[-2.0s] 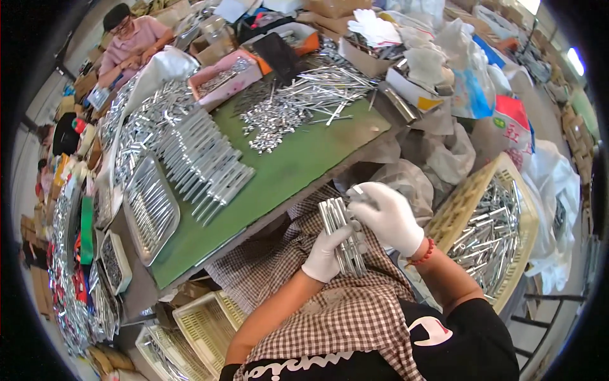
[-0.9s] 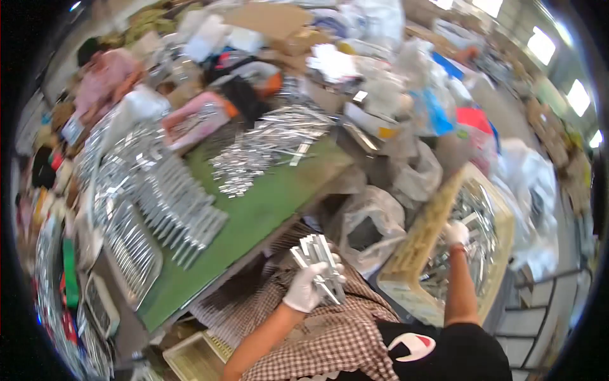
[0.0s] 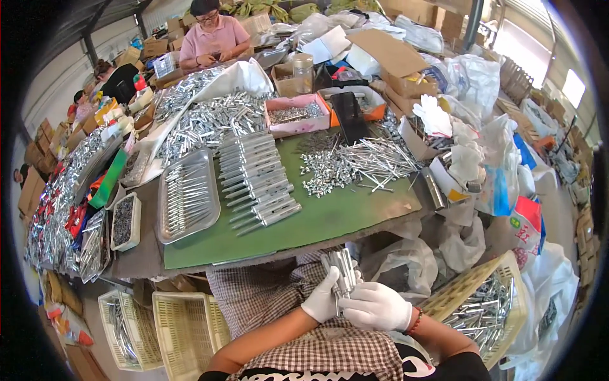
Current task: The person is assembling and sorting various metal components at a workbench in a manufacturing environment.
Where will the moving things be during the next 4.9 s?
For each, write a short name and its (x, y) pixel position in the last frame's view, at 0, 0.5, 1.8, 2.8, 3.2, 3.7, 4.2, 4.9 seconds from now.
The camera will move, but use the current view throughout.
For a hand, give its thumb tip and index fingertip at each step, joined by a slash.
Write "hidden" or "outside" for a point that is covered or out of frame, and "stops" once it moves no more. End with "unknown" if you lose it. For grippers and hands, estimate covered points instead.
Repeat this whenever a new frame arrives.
bundle of silver metal tubes: (343, 276) (345, 203) (273, 208) (250, 222) (246, 230) (235, 226) (242, 218) (238, 231)
thin metal rod with thick end: hidden hidden hidden (169, 174) (176, 161) (184, 169) (200, 184) hidden
left hand: (329, 266)/(356, 267) (359, 225)/(332, 184) (303, 226)/(278, 192) (254, 241)/(224, 222) (251, 247)/(222, 224) (243, 242)/(216, 223) (248, 231)/(220, 211) (247, 244)/(213, 222)
right hand: (355, 317)/(348, 311) (343, 247)/(367, 169) (264, 227)/(255, 182) (176, 173)/(176, 166) (176, 156)/(162, 137) (189, 167)/(173, 148) (208, 192)/(194, 182) (180, 172)/(174, 168)

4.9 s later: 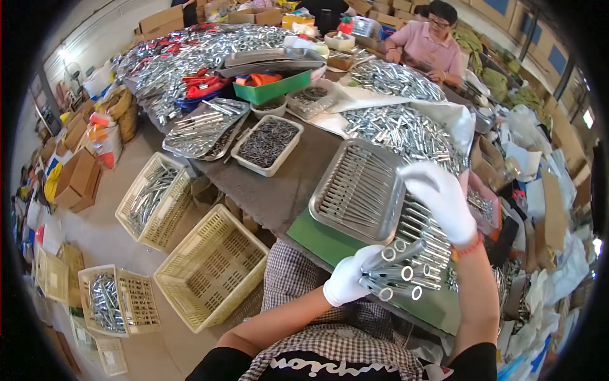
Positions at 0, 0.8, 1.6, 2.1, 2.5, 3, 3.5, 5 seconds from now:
bundle of silver metal tubes: (392, 271) (390, 265) (394, 261) (403, 246) (400, 238) (402, 232) (404, 244) (371, 261)
thin metal rod with thick end: hidden (361, 155) (443, 216) (437, 208) (437, 211) (438, 211) (438, 218) hidden
left hand: (384, 283)/(382, 245) (380, 280)/(376, 243) (388, 274)/(385, 243) (398, 265)/(391, 231) (398, 266)/(394, 234) (402, 269)/(393, 237) (398, 267)/(393, 235) (374, 272)/(371, 249)
right hand: (410, 190)/(404, 177) (365, 157)/(368, 156) (450, 220)/(451, 198) (447, 214)/(446, 192) (443, 211)/(448, 197) (444, 210)/(445, 198) (443, 224)/(443, 208) (370, 153)/(368, 153)

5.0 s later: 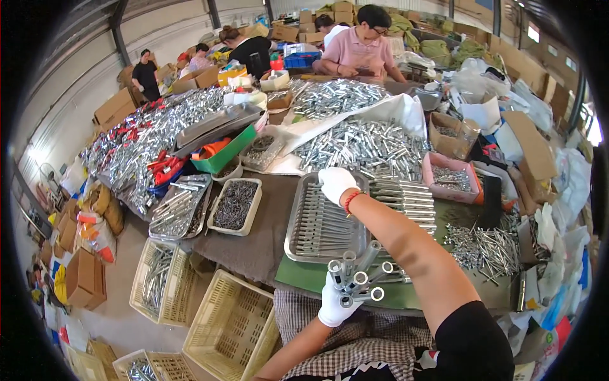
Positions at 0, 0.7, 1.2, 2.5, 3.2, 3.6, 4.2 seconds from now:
bundle of silver metal tubes: (356, 277) (362, 271) (368, 272) (382, 271) (385, 272) (378, 274) (380, 277)
thin metal rod with thick end: hidden (377, 197) (356, 238) (374, 242) (378, 247) (375, 242) (378, 241)
left hand: (363, 285)/(352, 267) (372, 285)/(348, 259) (363, 281)/(356, 259) (380, 286)/(364, 258) stops
right hand: (325, 180)/(324, 180) (379, 191)/(368, 168) (360, 251)/(349, 233) (374, 253)/(367, 241) (380, 255)/(372, 243) (375, 252)/(367, 238) (379, 255)/(372, 243)

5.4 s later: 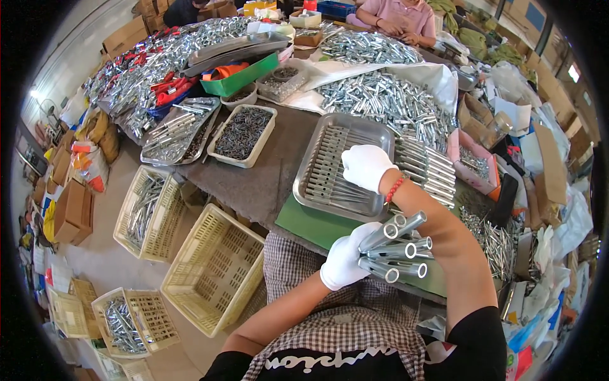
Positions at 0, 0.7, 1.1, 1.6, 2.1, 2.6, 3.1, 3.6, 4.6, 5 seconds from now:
bundle of silver metal tubes: (393, 248) (392, 247) (394, 245) (385, 236) (378, 238) (380, 241) (382, 235) (363, 218) (382, 232) (381, 229)
thin metal rod with thick end: hidden hidden (339, 145) (414, 154) (457, 200) (411, 232) hidden hidden hidden hidden
left hand: (382, 261)/(377, 223) (380, 259)/(377, 222) (383, 256)/(378, 219) (382, 254)/(369, 215) (378, 251)/(363, 218) (386, 257)/(370, 218) (381, 255)/(367, 216) (372, 241)/(354, 213) (380, 251)/(361, 214) (379, 248)/(366, 215)
right hand: (351, 168)/(355, 168) (343, 154)/(343, 148) (342, 150)/(340, 145) (428, 141)/(419, 130) (466, 196)/(480, 137) (414, 236)/(411, 200) (390, 155)/(382, 150) (394, 184)/(380, 158) (336, 171)/(340, 165) (332, 174)/(337, 169)

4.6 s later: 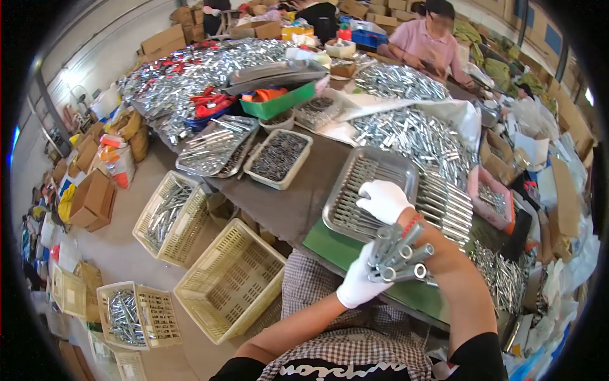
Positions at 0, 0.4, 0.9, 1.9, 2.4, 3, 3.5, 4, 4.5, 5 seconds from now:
bundle of silver metal tubes: (398, 257) (397, 255) (382, 251) (335, 255) (325, 233) (392, 268) (398, 265) (400, 260) (393, 251) (388, 251)
thin metal rod with thick end: hidden (361, 194) (406, 190) (419, 234) (416, 238) hidden hidden hidden hidden hidden
thin metal rod with thick end: hidden hidden hidden hidden hidden hidden (359, 198) (460, 208) (462, 244) (404, 257)
left hand: (394, 275)/(379, 239) (394, 273)/(383, 241) (389, 277)/(371, 237) (357, 267)/(350, 255) (350, 246)/(346, 232) (388, 279)/(380, 248) (392, 279)/(383, 245) (397, 279)/(384, 243) (398, 270)/(382, 236) (399, 271)/(384, 237)
right hand: (359, 199)/(363, 193) (355, 201)/(360, 196) (411, 173)/(409, 158) (420, 244)/(419, 226) (409, 251)/(410, 232) (380, 202)/(378, 196) (356, 202)/(357, 197) (467, 203)/(457, 171) (456, 249)/(465, 219) (403, 264)/(398, 247)

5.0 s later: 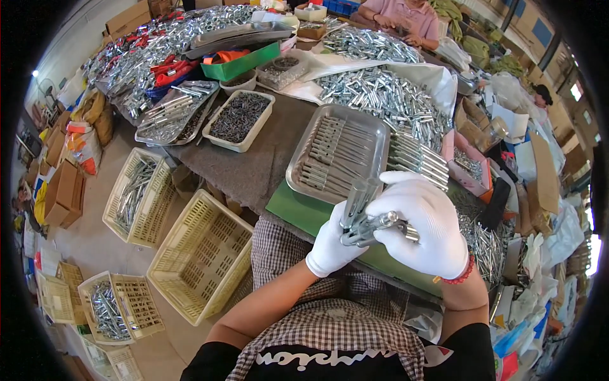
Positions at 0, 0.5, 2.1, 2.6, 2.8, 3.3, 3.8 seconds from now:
bundle of silver metal tubes: (364, 217) (366, 224) (274, 196) (289, 196) (298, 197) (367, 255) (381, 251)
thin metal rod with thick end: (383, 222) (386, 236) hidden hidden hidden hidden hidden
left hand: (376, 239)/(359, 202) (380, 241)/(364, 206) (304, 207)/(302, 205) (319, 207)/(316, 207) (330, 215)/(327, 212) (355, 249)/(357, 227) (368, 255)/(369, 221)
right hand: (382, 230)/(376, 210) (382, 237)/(377, 223) (347, 167)/(348, 168) (394, 169)/(395, 166) (475, 225)/(473, 219) (446, 211)/(444, 204) (324, 174)/(325, 167)

